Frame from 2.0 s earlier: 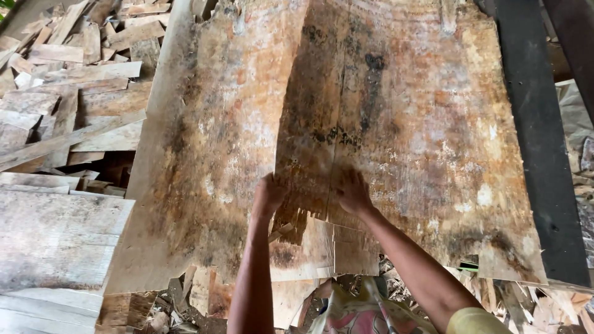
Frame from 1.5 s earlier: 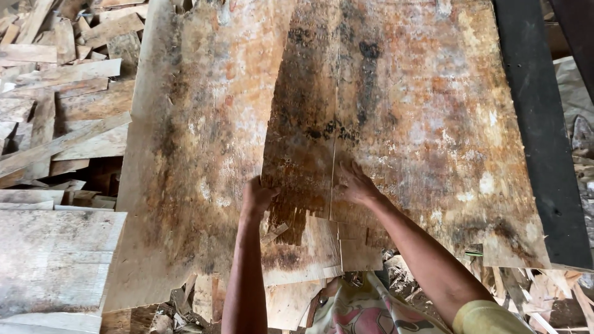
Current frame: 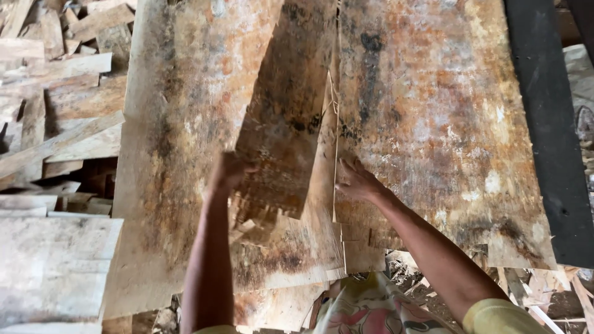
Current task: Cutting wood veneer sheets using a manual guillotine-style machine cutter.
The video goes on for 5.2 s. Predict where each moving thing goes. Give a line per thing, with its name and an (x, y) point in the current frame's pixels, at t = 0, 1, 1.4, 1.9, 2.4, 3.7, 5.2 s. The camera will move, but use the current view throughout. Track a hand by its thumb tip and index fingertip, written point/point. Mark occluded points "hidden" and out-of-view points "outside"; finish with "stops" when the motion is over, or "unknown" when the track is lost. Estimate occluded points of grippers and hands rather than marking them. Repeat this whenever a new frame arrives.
long mottled veneer strip: (283, 107) (212, 181) stops
wide rust-stained veneer sheet: (432, 116) (432, 116) (425, 108) (437, 116) (458, 112) (454, 112) (458, 108)
narrow brown veneer offcut: hidden hidden hidden (344, 114) (537, 81) outside outside
stack of pale stained veneer sheets: (181, 139) (181, 139) (181, 139) (181, 139) (181, 139) (181, 139) (205, 153)
left hand: (261, 166)/(259, 164) (211, 227)/(191, 215) (344, 207)/(320, 188) (346, 175)/(348, 179) (435, 166)/(434, 160) (400, 174)/(398, 173) (372, 263)/(363, 232)
right hand: (336, 186)/(341, 158) (417, 223)/(440, 199) (482, 230)/(515, 207) (471, 235)/(501, 205) (511, 228)/(550, 213) (510, 268)/(533, 235) (412, 149)/(419, 144)

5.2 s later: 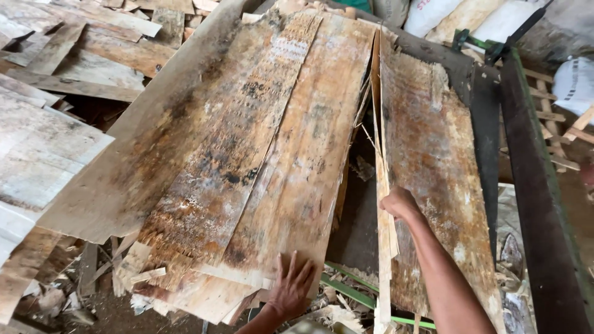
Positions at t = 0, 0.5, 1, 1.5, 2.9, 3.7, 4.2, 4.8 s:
long mottled veneer strip: (241, 137) (241, 137) (241, 137) (241, 137) (241, 137) (257, 120) (291, 167) hidden
wide rust-stained veneer sheet: (432, 181) (437, 186) (443, 201) (414, 186) (378, 173) (377, 167) stops
stack of pale stained veneer sheets: (204, 135) (214, 116) (218, 103) (208, 109) (216, 98) stops
left hand: (314, 297)/(316, 264) (341, 255)/(334, 219) (332, 242)/(334, 218) (317, 261)/(320, 245) (308, 187)/(312, 189) (246, 210)/(246, 213) (299, 280)/(276, 245) (433, 333)/(419, 283)
right hand: (383, 205)/(389, 203) (399, 224)/(411, 224) (399, 248)/(414, 234) (358, 216)/(378, 219) (371, 270)/(385, 266) (311, 253)/(315, 240) (289, 240)/(310, 225) (426, 288)/(437, 273)

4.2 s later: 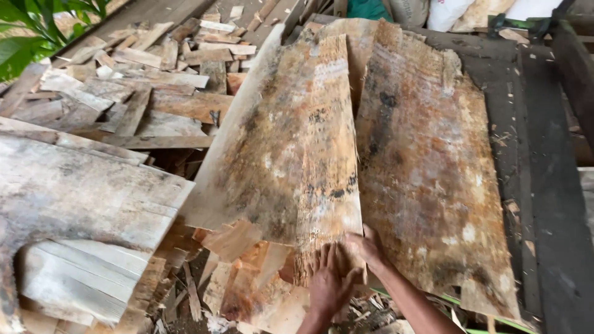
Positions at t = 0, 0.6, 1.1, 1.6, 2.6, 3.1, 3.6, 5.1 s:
long mottled veneer strip: (329, 153) (579, 171) outside (576, 221) (578, 189) (575, 184) (568, 182) (573, 187)
green guillotine blade lever: (577, 83) (577, 83) (577, 83) outside outside outside outside outside
left hand: (360, 267)/(334, 239) (495, 295)/(477, 254) (463, 303)/(471, 295) (486, 308)/(484, 296) (506, 276)/(497, 280) (504, 267)/(493, 265) (496, 261)/(491, 258) (490, 260)/(470, 259)
right hand: (345, 236)/(363, 222) (487, 260)/(499, 246) (488, 307)/(490, 299) outside outside outside outside outside

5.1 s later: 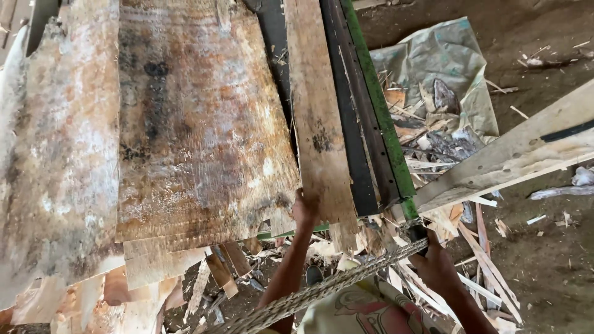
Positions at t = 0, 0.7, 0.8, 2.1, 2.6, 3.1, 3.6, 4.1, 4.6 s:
long mottled veneer strip: (317, 116) (318, 108) (318, 99) (339, 126) (339, 128) (343, 116) (337, 120) (333, 127) (328, 121)
green guillotine blade lever: (373, 107) (378, 97) (377, 97) (378, 95) (378, 97) (381, 94) (373, 102) (365, 113) (369, 108)
left hand: (321, 190)/(310, 194) (347, 190)/(338, 174) (344, 180)/(340, 171) (333, 218)/(335, 199) (348, 230)/(330, 206) (349, 199)/(330, 175) (344, 195)/(328, 172) (340, 200)/(321, 178) (335, 194)/(324, 173)
right hand: (412, 253)/(418, 232) (411, 245)/(421, 229) (411, 249)/(421, 230) (412, 246)/(421, 227) (414, 248)/(422, 229) (414, 247)/(427, 228) (414, 252)/(421, 230) (401, 256)/(407, 238) (408, 249)/(412, 231)

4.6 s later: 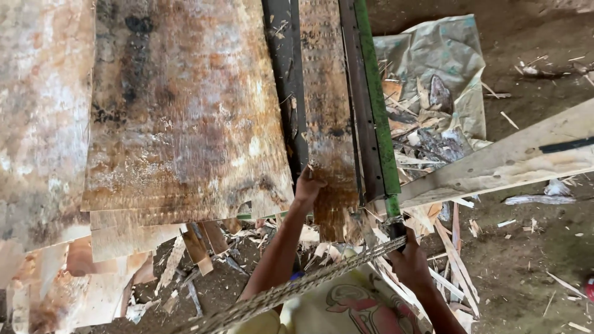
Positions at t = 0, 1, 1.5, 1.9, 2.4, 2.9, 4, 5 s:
long mottled veneer strip: (327, 107) (289, 125) (282, 131) (264, 118) (254, 108) (249, 87) (180, 158) (192, 153)
green guillotine blade lever: (373, 97) (377, 88) (382, 109) (381, 105) (384, 110) (380, 109) (385, 107) (387, 104)
left hand: (324, 183)/(315, 160) (258, 209)/(258, 199) (262, 195)/(261, 187) (309, 194)/(310, 187) (263, 135)/(257, 139) (272, 115)/(270, 110) (246, 155)/(245, 165) (251, 152)/(249, 161)
right hand: (391, 246)/(397, 230) (391, 249)/(406, 229) (397, 249)/(407, 223) (398, 247)/(408, 230) (397, 247)/(408, 229) (392, 247)/(404, 236) (422, 248)/(416, 217) (409, 240)/(411, 215)

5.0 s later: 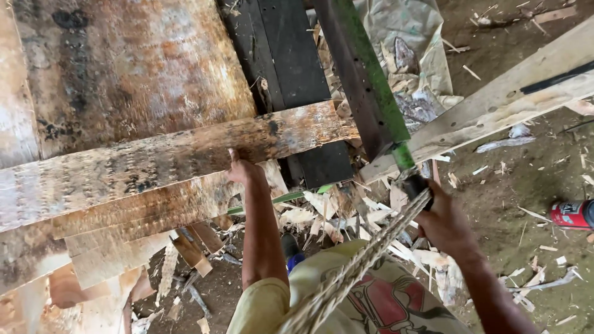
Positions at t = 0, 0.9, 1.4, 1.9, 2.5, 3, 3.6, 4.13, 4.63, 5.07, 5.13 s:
long mottled veneer strip: (167, 162) (123, 118) (230, 115) (215, 188) (206, 202) (158, 206) (137, 155) (147, 146) (126, 148) (214, 135) (214, 140)
green guillotine blade lever: (364, 74) (351, 62) (356, 60) (354, 65) (353, 65) (354, 66) (361, 85) (356, 85) (375, 66) (349, 49) (347, 50)
left hand: (231, 150)/(230, 160) (208, 157)/(200, 151) (196, 231)/(193, 229) (182, 276)/(181, 259) (199, 249)/(212, 242) (116, 294)/(110, 278) (68, 192)/(64, 190) (83, 174)/(80, 171) (106, 199)/(107, 194) (247, 210)/(232, 201) (252, 218)/(229, 208)
right hand: (409, 207)/(406, 182) (392, 218)/(400, 207) (393, 220)/(404, 207) (403, 218)/(408, 207) (399, 218)/(409, 207) (407, 218)/(408, 204) (400, 212)/(395, 190) (403, 215)/(401, 196) (414, 203)/(417, 191) (394, 204)/(399, 199) (394, 202)/(399, 198)

